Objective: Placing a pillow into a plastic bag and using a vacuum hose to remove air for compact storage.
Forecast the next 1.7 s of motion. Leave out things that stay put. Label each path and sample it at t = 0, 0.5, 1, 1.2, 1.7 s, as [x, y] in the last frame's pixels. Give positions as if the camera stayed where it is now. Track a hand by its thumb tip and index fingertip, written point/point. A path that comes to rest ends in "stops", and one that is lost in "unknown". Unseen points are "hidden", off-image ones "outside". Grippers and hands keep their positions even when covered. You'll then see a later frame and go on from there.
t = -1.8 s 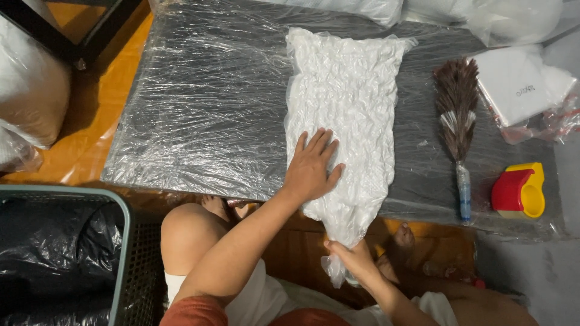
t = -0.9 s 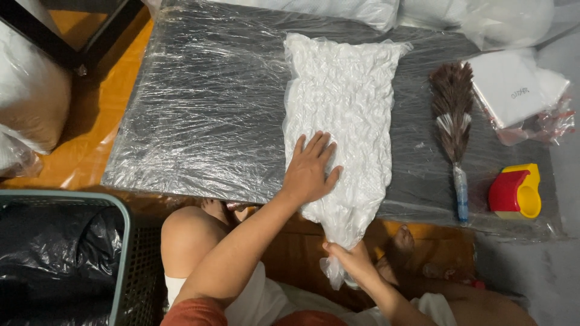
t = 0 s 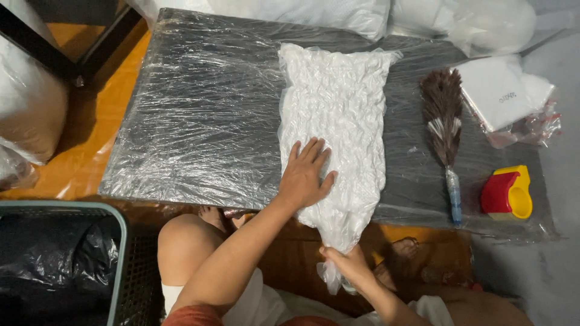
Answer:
left hand: [333, 172]/[325, 150] [333, 172]/[326, 150] [330, 169]/[326, 151] [331, 167]/[325, 153] [342, 186]/[325, 151]

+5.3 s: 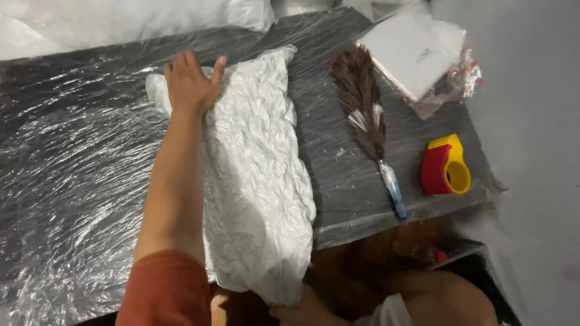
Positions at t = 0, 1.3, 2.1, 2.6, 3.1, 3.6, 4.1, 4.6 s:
white pillow in a clear plastic bag: [252, 172] [234, 174] [230, 175] [230, 179] [231, 185] [224, 194] [220, 190] [217, 179]
vacuum hose with pale gray nozzle: hidden [295, 311] [294, 315] outside outside outside stops
left hand: [222, 62]/[192, 62] [236, 243]/[232, 234] [273, 281]/[270, 264] [269, 304]/[270, 273] [247, 322]/[271, 292] outside/[270, 316] outside outside
right hand: [277, 313]/[272, 291] [261, 284]/[267, 266] [250, 278]/[268, 266] [260, 267]/[255, 276] [254, 261]/[253, 271] [246, 255]/[246, 265] [250, 253]/[247, 257] [249, 251]/[246, 252]

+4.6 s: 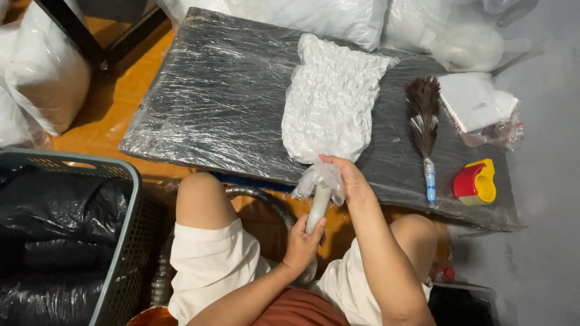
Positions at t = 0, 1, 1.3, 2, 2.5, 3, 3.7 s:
vacuum hose with pale gray nozzle: [314, 224] [314, 224] [313, 225] [323, 234] [276, 213] [272, 220] [344, 210]
left hand: [324, 221]/[322, 226] [323, 227]/[318, 230] [322, 229]/[317, 232] [329, 251]/[323, 248] [279, 211]/[283, 216] [269, 209]/[276, 215] [335, 199]/[332, 198]
right hand: [326, 158]/[319, 164] [329, 159]/[314, 163] [332, 162]/[321, 159] [340, 175]/[332, 155] [330, 170]/[339, 165] [342, 174]/[352, 171] [349, 176]/[358, 182]

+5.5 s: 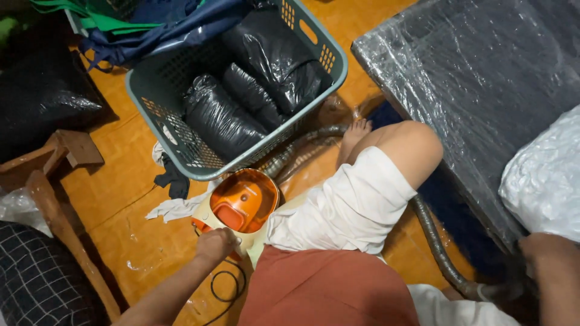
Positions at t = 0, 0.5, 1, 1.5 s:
white pillow in a clear plastic bag: [555, 177] [579, 176] outside outside
left hand: [236, 242]/[227, 241] [237, 241]/[227, 240] [235, 247]/[224, 248] [286, 178]/[274, 182]
right hand: [527, 245]/[541, 250] [533, 252]/[540, 265] [532, 252]/[531, 270] [537, 258]/[536, 267]

